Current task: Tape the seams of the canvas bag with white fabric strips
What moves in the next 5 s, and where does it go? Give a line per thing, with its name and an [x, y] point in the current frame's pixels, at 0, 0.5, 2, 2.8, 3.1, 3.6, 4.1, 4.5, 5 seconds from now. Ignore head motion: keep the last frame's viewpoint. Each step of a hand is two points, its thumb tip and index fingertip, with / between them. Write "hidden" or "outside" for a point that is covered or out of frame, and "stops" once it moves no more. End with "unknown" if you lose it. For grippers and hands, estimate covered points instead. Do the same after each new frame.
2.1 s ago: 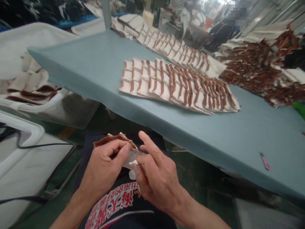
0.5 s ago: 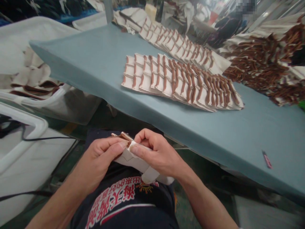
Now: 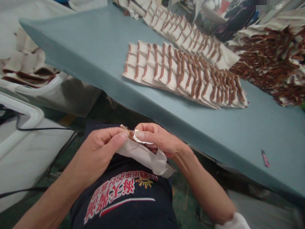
cream canvas bag with brown lining: [137, 151] [138, 152] [134, 147] [134, 148] [133, 151] [129, 153] [120, 156] [114, 154] [116, 152]
white fabric strip: [155, 159] [154, 151] [144, 147] [146, 151] [147, 153] [141, 161] [129, 155] [118, 161] [116, 162]
left hand: [130, 133]/[132, 147] [128, 129]/[128, 131] [132, 130]/[132, 137] [136, 139]/[135, 137] [135, 141]/[131, 142] [124, 141]/[123, 146] [116, 149]/[115, 155] [112, 155]/[109, 157] [111, 157]/[108, 159]
right hand: [130, 137]/[140, 141] [137, 136]/[145, 138] [125, 132]/[136, 134] [125, 134]/[137, 136] [124, 137]/[136, 138] [117, 142]/[131, 143] [108, 151]/[122, 151] [102, 153]/[119, 155] [103, 154]/[118, 157]

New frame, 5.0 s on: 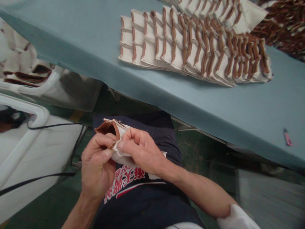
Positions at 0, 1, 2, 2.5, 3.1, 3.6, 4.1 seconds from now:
cream canvas bag with brown lining: [121, 144] [121, 143] [123, 142] [118, 141] [122, 139] [127, 138] [124, 128]
white fabric strip: [123, 153] [119, 162] [115, 161] [118, 155] [116, 150] [131, 154] [120, 135]
left hand: [117, 148]/[114, 151] [113, 152]/[119, 154] [113, 149]/[113, 157] [118, 145]/[117, 147] [115, 140]/[110, 144] [113, 131]/[113, 132] [96, 105]/[91, 106]
right hand: [108, 147]/[124, 148] [117, 148]/[120, 152] [112, 151]/[117, 154] [118, 145]/[122, 148] [114, 159]/[127, 163] [149, 185]/[156, 179] [145, 161]/[147, 164]

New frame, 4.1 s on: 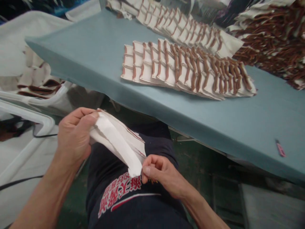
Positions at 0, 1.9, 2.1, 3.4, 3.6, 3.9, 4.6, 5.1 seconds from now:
cream canvas bag with brown lining: [123, 137] [109, 140] [109, 140] [111, 143] [111, 143] [114, 146] [115, 146] [113, 144]
white fabric strip: [119, 142] [109, 134] [109, 135] [117, 135] [116, 135] [117, 132] [121, 134] [118, 134]
left hand: [101, 117]/[96, 117] [93, 121]/[93, 119] [93, 122]/[92, 121] [95, 121]/[93, 121] [95, 122]/[92, 121] [95, 125]/[90, 126] [98, 127]/[94, 127] [96, 126]/[92, 125]
right hand: [141, 167]/[143, 172] [123, 152]/[125, 149] [120, 152]/[124, 143] [136, 140]/[145, 156] [136, 139]/[144, 155] [140, 135]/[144, 142] [147, 139]/[142, 146] [143, 134]/[147, 153]

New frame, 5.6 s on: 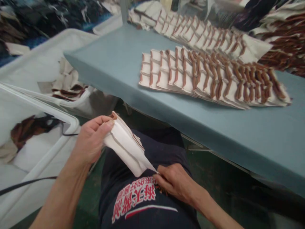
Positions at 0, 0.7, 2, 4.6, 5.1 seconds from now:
cream canvas bag with brown lining: [125, 146] [134, 173] [143, 167] [139, 183] [139, 182]
white fabric strip: [132, 147] [144, 185] [147, 188] [138, 214] hidden
left hand: [118, 123]/[113, 125] [131, 151]/[131, 157] [146, 143]/[135, 157] [146, 166]/[128, 183] unknown
right hand: [154, 174]/[161, 183] [121, 174]/[118, 142] [143, 147]/[153, 157] [146, 174]/[153, 180] [146, 175]/[154, 157]

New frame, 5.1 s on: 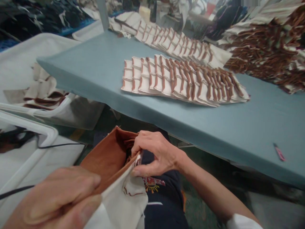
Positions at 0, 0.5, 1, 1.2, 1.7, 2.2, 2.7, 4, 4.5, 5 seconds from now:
cream canvas bag with brown lining: [120, 184] [147, 166] [144, 171] [138, 172] [125, 172] [124, 172] [120, 174] [108, 175] [110, 175] [111, 176]
right hand: [127, 176]/[136, 159] [134, 173]/[159, 146] [135, 165]/[154, 145] [130, 165]/[147, 145] [126, 159]/[139, 147] [130, 146]/[134, 144] [126, 157]/[136, 154] [126, 148]/[126, 152] [128, 147]/[126, 153] [117, 155]/[131, 153]

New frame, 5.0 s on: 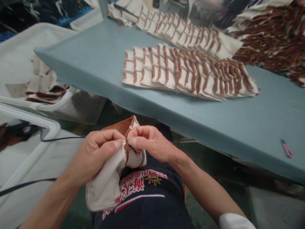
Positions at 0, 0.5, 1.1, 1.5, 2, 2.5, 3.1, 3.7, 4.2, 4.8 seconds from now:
cream canvas bag with brown lining: [113, 169] [111, 169] [110, 173] [110, 174] [114, 170] [119, 163] [134, 155] [130, 162] [138, 166] [138, 161]
left hand: [127, 146]/[125, 151] [123, 143]/[122, 152] [123, 149]/[125, 156] [127, 149]/[123, 157] [115, 139]/[116, 146] unknown
right hand: [119, 148]/[133, 147] [122, 148]/[127, 146] [118, 148]/[130, 146] [116, 140]/[128, 141] [121, 145]/[116, 137] [130, 135]/[133, 136] [134, 125]/[141, 125] [136, 148]/[143, 148] [143, 150]/[154, 146] [144, 149]/[151, 151]

